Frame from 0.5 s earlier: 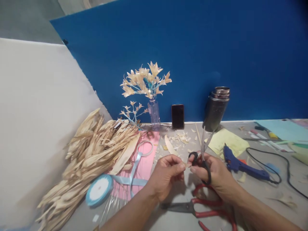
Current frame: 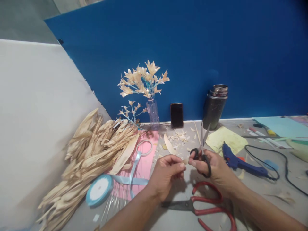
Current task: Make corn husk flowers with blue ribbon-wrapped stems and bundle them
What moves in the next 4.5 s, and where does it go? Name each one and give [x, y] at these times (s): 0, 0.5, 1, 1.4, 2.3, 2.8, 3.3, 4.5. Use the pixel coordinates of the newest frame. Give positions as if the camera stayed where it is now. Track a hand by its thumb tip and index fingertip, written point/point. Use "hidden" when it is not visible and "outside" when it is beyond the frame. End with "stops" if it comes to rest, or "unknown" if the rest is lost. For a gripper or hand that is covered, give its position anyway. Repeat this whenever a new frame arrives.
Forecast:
black-handled scissors: [201, 154] [199, 158] [195, 162] [187, 168] [196, 159] [197, 157] [183, 171] [184, 173]
small corn husk piece: [186, 162] [187, 166] [184, 169] [172, 154] [182, 164] [188, 172] [173, 156] [171, 156]
left hand: [188, 167]/[182, 166] [193, 170]/[187, 171] [190, 170]/[183, 170] [173, 155]/[168, 157] [183, 164]/[178, 163] [191, 174]/[186, 176] [176, 157]/[171, 158] [174, 160]/[170, 162]
right hand: [189, 160]/[191, 159] [186, 167]/[190, 163] [185, 175]/[188, 170] [181, 177]/[188, 182] [183, 167]/[187, 163] [188, 167]/[191, 165] [178, 173]/[186, 189] [176, 180]/[186, 191]

